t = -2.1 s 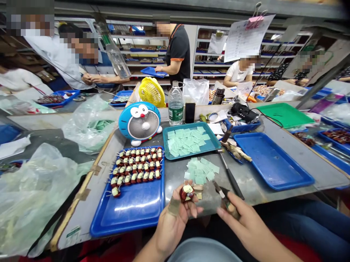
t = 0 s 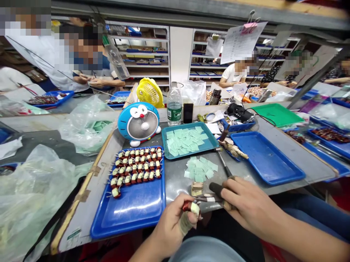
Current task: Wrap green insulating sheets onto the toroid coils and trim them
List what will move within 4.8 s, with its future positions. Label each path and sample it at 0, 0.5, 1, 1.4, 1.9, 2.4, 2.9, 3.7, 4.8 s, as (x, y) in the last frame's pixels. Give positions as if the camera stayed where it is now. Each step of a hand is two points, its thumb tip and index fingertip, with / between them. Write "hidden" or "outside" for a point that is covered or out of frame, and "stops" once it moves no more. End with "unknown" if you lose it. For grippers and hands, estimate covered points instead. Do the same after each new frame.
copper-wound toroid coil: (191, 207) (188, 201) (188, 205) (189, 208) (183, 202) (191, 203) (193, 197) stops
metal pliers: (213, 199) (210, 189) (208, 193) (208, 194) (213, 192) (213, 202) (210, 199) (211, 198) (211, 193)
left hand: (194, 216)/(198, 209) (190, 209)/(195, 204) (193, 215)/(196, 206) (192, 214)/(197, 215) (188, 211)/(189, 197) (197, 211)/(194, 197) (198, 204)/(195, 187) (198, 205)/(198, 194) (199, 204)/(199, 193)
right hand: (227, 202)/(226, 204) (224, 189)/(222, 191) (222, 194)/(219, 196) (222, 191)/(215, 191) (220, 199)/(217, 199) (223, 211)/(221, 214) (217, 210)/(218, 211) (224, 209)/(220, 207) (222, 201)/(221, 202)

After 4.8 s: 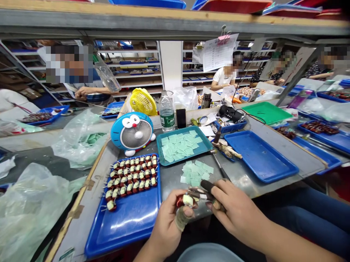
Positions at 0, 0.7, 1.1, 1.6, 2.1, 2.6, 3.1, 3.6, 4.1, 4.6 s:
copper-wound toroid coil: (185, 201) (182, 211) (185, 207) (184, 212) (183, 208) (184, 216) (189, 219) (198, 218) (195, 221) (183, 207)
metal pliers: (205, 196) (206, 204) (210, 204) (213, 209) (206, 204) (213, 202) (217, 212) (219, 210) (216, 210) (210, 198)
left hand: (190, 209)/(192, 198) (178, 214)/(189, 215) (181, 208)/(194, 209) (184, 215)/(193, 214) (187, 217)/(190, 204) (182, 218)/(192, 218) (183, 218)/(197, 222) (199, 223)/(204, 222) (197, 227)/(203, 227) (187, 215)/(192, 207)
right hand: (216, 204)/(214, 205) (214, 205)/(214, 205) (221, 201)/(215, 202) (224, 206)/(222, 209) (217, 208)/(216, 214) (219, 204)/(215, 203) (223, 206)/(216, 205) (223, 210)/(223, 211) (226, 208)/(225, 210) (217, 204)/(218, 206)

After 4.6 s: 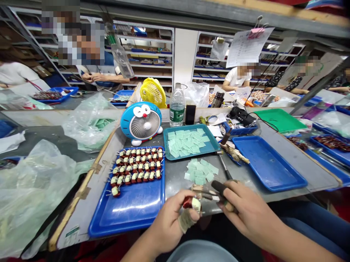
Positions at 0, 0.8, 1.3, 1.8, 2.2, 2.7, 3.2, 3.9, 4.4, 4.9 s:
copper-wound toroid coil: (192, 203) (188, 203) (173, 207) (175, 197) (176, 190) (181, 184) (182, 185) (187, 179) (203, 183) (202, 192)
metal pliers: (217, 198) (205, 197) (201, 194) (204, 173) (215, 164) (217, 161) (209, 166) (219, 169) (214, 185) (232, 187)
small green insulating sheet: hidden hidden hidden hidden hidden hidden hidden (215, 164) (208, 191) (216, 189)
left hand: (197, 213)/(201, 205) (196, 216)/(198, 199) (175, 214)/(179, 198) unknown
right hand: (224, 205)/(225, 207) (219, 206)/(220, 209) (207, 202)/(201, 198) (205, 177)/(204, 175) (213, 167)/(213, 168) (213, 164)/(213, 165) (210, 172)/(209, 171) (212, 165)/(210, 170) (209, 182)/(202, 192) (220, 193)/(210, 184)

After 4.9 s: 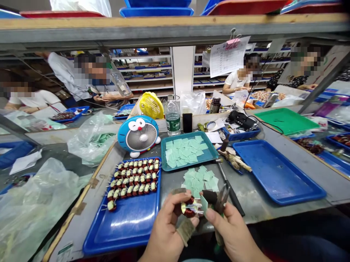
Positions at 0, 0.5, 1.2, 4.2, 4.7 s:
copper-wound toroid coil: (188, 209) (191, 212) (190, 214) (198, 217) (200, 209)
metal pliers: (221, 203) (223, 209) (224, 210) hidden (232, 210)
small green insulating sheet: (204, 205) (206, 212) (206, 214) hidden (212, 208)
left hand: (195, 220)/(188, 199) (195, 223)/(193, 204) (195, 218)/(191, 206) (211, 234)/(208, 212) (204, 222)/(211, 212)
right hand: (207, 210)/(199, 199) (208, 216)/(200, 200) (209, 218)/(202, 204) unknown

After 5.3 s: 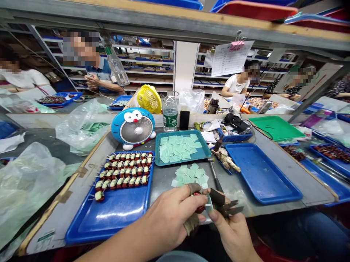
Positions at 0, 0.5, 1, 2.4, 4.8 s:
copper-wound toroid coil: (199, 204) (202, 207) (196, 218) (189, 213) (186, 208)
metal pliers: (226, 210) (229, 215) (226, 225) (214, 224) (206, 202)
small green insulating sheet: (209, 205) (211, 209) (206, 215) (195, 213) (194, 203)
left hand: (202, 218)/(209, 201) (205, 217)/(213, 198) (202, 231)/(208, 210) (192, 205)/(192, 210) (190, 225)/(197, 204)
right hand: (209, 211)/(207, 191) (214, 214)/(211, 194) (211, 222)/(206, 203) (199, 231)/(195, 204) (199, 211)/(190, 198)

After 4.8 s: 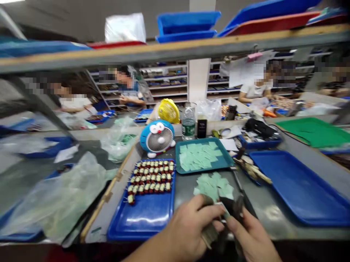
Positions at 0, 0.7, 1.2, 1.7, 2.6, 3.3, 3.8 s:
copper-wound toroid coil: (217, 216) (224, 222) (220, 219) (222, 217) (235, 224) (229, 221) (222, 217)
metal pliers: (238, 212) (243, 217) (239, 217) (248, 215) (259, 224) (253, 219) (248, 219)
small green insulating sheet: (224, 212) (231, 219) (227, 218) (233, 212) (244, 221) (239, 220) (234, 219)
left hand: (223, 233)/(228, 214) (228, 234)/(235, 219) (227, 234)/(230, 221) (232, 235)/(233, 207) (246, 243)/(243, 216) (239, 240)/(239, 228) (233, 236)/(236, 224)
right hand: (232, 220)/(219, 207) (234, 225)/(224, 207) (231, 228)/(221, 212) (235, 223)/(226, 204) (244, 231)/(238, 209) (242, 230)/(229, 207) (236, 227)/(228, 213)

